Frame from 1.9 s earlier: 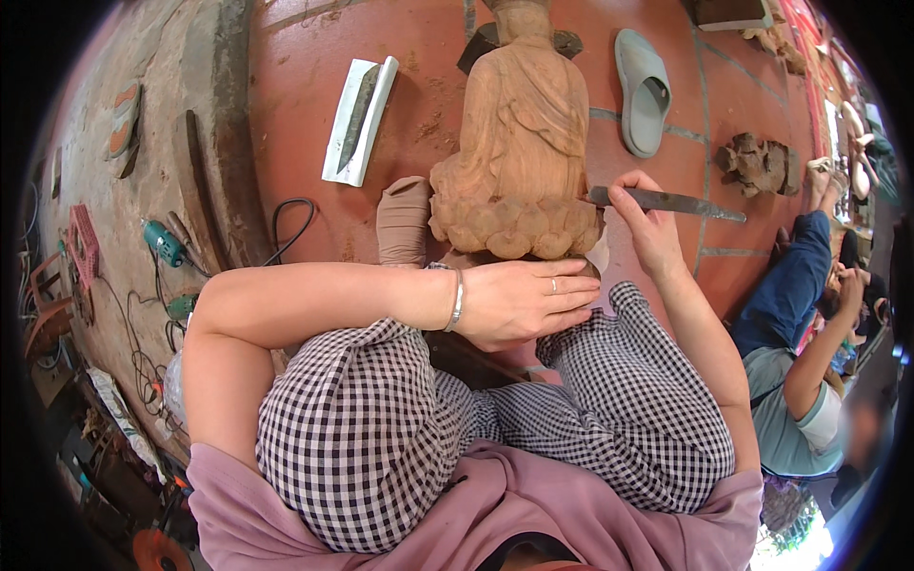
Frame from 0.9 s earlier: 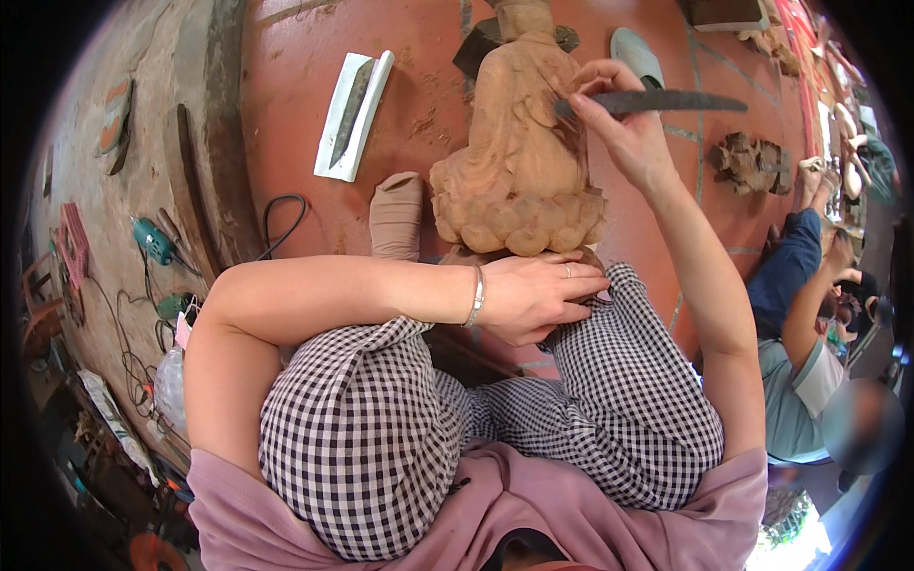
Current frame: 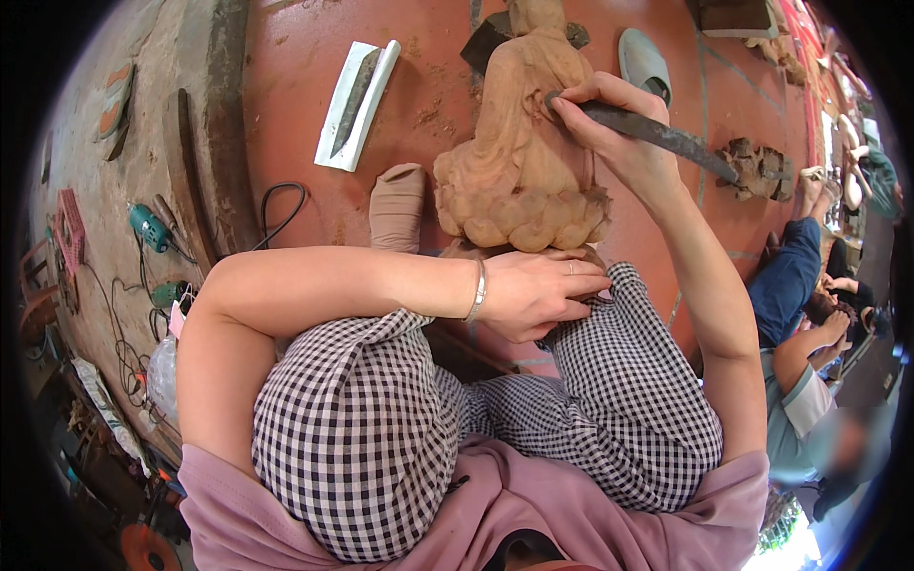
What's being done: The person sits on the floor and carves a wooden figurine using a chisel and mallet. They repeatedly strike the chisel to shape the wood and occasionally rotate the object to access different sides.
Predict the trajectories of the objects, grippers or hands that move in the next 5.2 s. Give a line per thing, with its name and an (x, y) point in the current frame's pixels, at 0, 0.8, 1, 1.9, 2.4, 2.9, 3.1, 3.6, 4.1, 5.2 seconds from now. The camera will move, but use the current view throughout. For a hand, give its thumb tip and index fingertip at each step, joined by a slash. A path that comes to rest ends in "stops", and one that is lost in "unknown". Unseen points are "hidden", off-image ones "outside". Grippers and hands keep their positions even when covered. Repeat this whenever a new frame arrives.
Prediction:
long flat metal carving chisel: (647, 131) (653, 131) (653, 137) (666, 132) (656, 133) (651, 100) (654, 104) (649, 106) (642, 92) (654, 115)
left hand: (550, 325)/(588, 311) (552, 325)/(588, 310) (551, 325)/(588, 311) (552, 326)/(586, 313) (553, 325)/(585, 312) (551, 325)/(582, 313) (550, 325)/(583, 312) (555, 325)/(588, 309) (571, 323)/(598, 306) (570, 323)/(597, 307)
right hand: (568, 110)/(575, 105) (569, 113)/(578, 108) (572, 113)/(578, 107) (581, 113)/(585, 113) (578, 114)/(583, 109) (581, 108)/(580, 99) (582, 104)/(582, 106) (572, 116)/(578, 119) (562, 117)/(566, 108) (586, 100)/(585, 109)

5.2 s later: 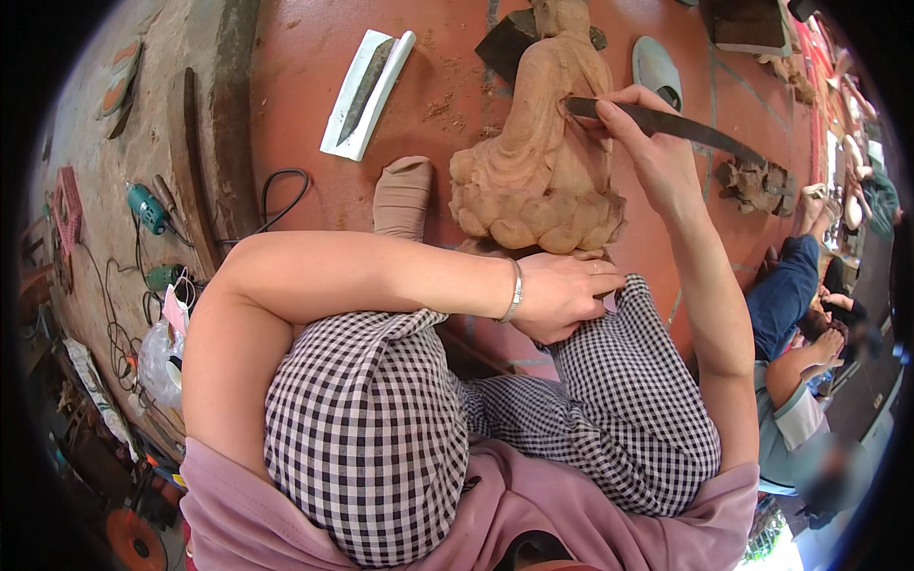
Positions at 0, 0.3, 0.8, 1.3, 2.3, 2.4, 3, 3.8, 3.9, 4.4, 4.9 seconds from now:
wooden Buddha figurine on lotus base: (547, 148) (548, 147) (549, 149) (547, 155) (536, 166) (536, 166) (522, 163) stops
long flat metal carving chisel: (668, 124) (678, 167) (662, 210) (654, 210) (630, 241) (624, 240) (597, 237) (615, 217) (621, 224) (617, 212) (639, 209)
left hand: (572, 326)/(598, 311) (575, 323)/(597, 311) (463, 101)/(475, 100) (452, 118)/(465, 154) (510, 260)/(556, 256) (508, 253)/(555, 247) (482, 219)/(525, 213) (489, 225)/(513, 236) stops
right hand: (602, 105)/(600, 113) (646, 136)/(632, 137) (643, 170)/(631, 166) (639, 177)/(627, 174) (579, 203)/(589, 190) (576, 203)/(585, 189) (547, 193)/(553, 181) (551, 185)/(562, 173) (557, 187)/(567, 174) (560, 186)/(565, 170) (566, 182)/(568, 167)

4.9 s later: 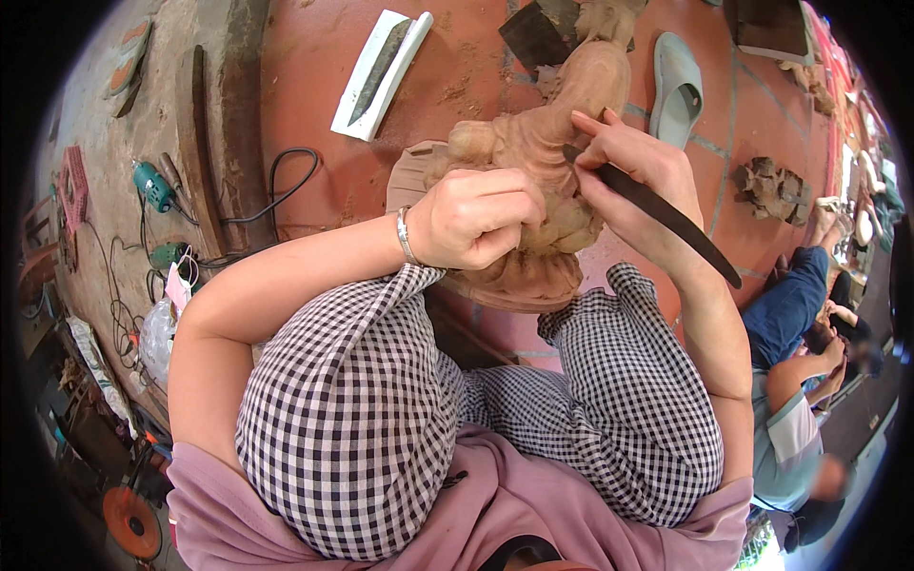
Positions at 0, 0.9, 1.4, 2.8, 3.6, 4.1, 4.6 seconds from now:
wooden Buddha figurine on lotus base: (540, 150) (558, 154) (556, 157) (560, 158) (562, 156) (554, 162) (546, 159)
long flat metal carving chisel: (657, 207) (667, 159) (676, 158) (684, 173) (715, 192) (670, 200) (635, 215)
left hand: (505, 217)/(526, 225) (496, 189)/(519, 175) (493, 197)/(503, 150) (483, 189)/(502, 144) (510, 214)/(520, 167) (499, 185)/(515, 153) (495, 176)/(504, 119)
right hand: (583, 175)/(586, 159) (631, 189)/(632, 186) (658, 164)/(643, 175) (668, 164)/(641, 160) (688, 189)/(657, 156) (636, 178)/(607, 172) (572, 200)/(585, 176)

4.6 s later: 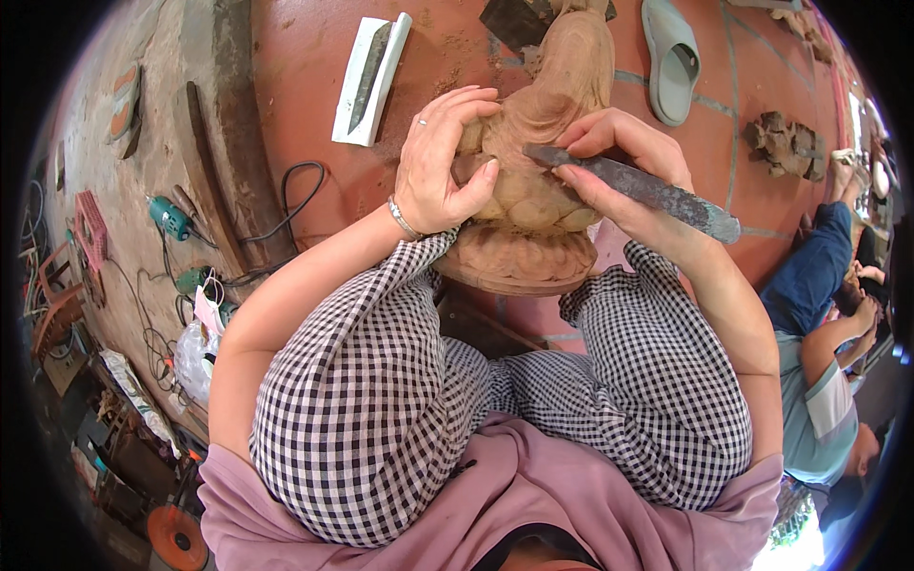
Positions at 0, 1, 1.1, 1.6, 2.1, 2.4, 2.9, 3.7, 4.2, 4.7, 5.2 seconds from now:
wooden Buddha figurine on lotus base: (540, 138) (541, 137) (546, 120) (551, 99) (560, 102) (555, 101) (550, 122) (544, 122) stops
long flat metal carving chisel: (636, 184) (643, 201) (620, 201) (571, 180) (575, 187) (595, 188) (662, 188) (617, 194) (628, 203) (637, 199) (616, 190)
left hand: (491, 163)/(492, 105) (488, 166)/(492, 109) (486, 167)/(491, 111) (470, 156)/(472, 106) (470, 155)/(474, 105) (469, 159)/(477, 105) (489, 166)/(493, 110) unknown
right hand: (568, 177)/(578, 150) (564, 176)/(576, 161) (554, 177)/(563, 163) (535, 180)/(551, 168) (535, 185)/(555, 175) (547, 183)/(556, 170) (595, 169)/(610, 162) (561, 162)/(575, 159) (567, 162)/(579, 157) (572, 160)/(586, 159) (556, 154)/(567, 147)

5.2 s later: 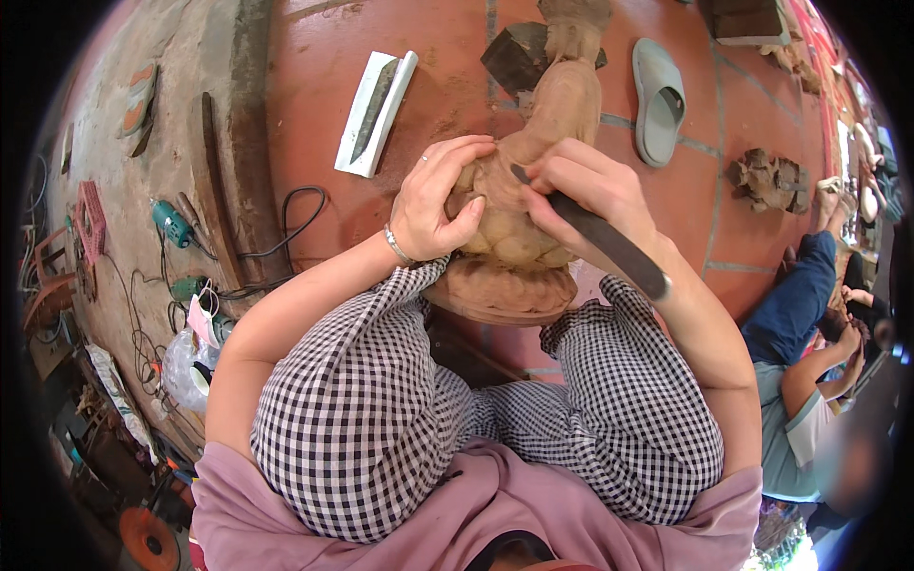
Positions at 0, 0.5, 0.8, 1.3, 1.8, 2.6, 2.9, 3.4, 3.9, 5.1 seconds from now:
wooden Buddha figurine on lotus base: (526, 163) (525, 160) (525, 159) (526, 161) (529, 161) (536, 159) (538, 157) (540, 158) (565, 152) (565, 152)
long flat metal carving chisel: (593, 228) (593, 223) (590, 218) (614, 223) (614, 222) (635, 226) (648, 190) (629, 193) (564, 269) (510, 236)
left hand: (479, 202)/(484, 147) (478, 204)/(486, 144) (479, 205)/(487, 145) (475, 206)/(486, 146) (477, 205)/(487, 145) (476, 205)/(486, 145) (472, 205)/(484, 145) (470, 202)/(481, 144) (539, 297)/(595, 275) (512, 243)/(528, 240)
right hand: (539, 195)/(549, 189) (534, 196)/(550, 185) (536, 196)/(549, 184) (547, 201)/(558, 188) (559, 205)/(566, 194) (572, 195)/(579, 179) (581, 168)/(583, 159) (568, 171)/(571, 158) (555, 207)/(566, 186) (538, 201)/(544, 168)

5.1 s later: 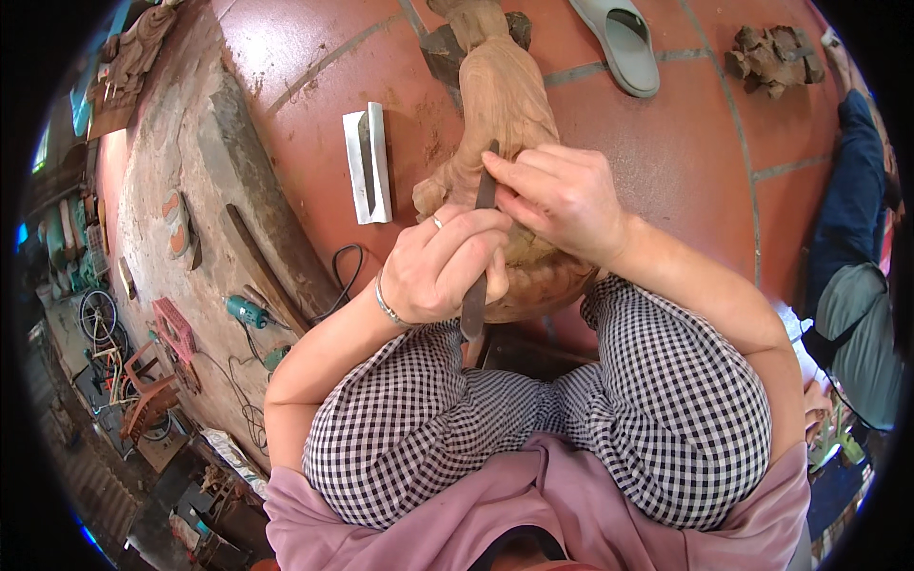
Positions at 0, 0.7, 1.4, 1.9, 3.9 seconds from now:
long flat metal carving chisel: (481, 240) (470, 258) (489, 239) (494, 236) (496, 268)
left hand: (483, 246)/(491, 239) (478, 255)/(481, 246) (502, 243)/(491, 234) (495, 231)/(502, 225) (520, 266)/(504, 251)
right hand: (507, 193)/(489, 163) (497, 206)/(479, 174) (508, 191)/(489, 159) (511, 185)/(495, 154) (514, 215)/(495, 178)

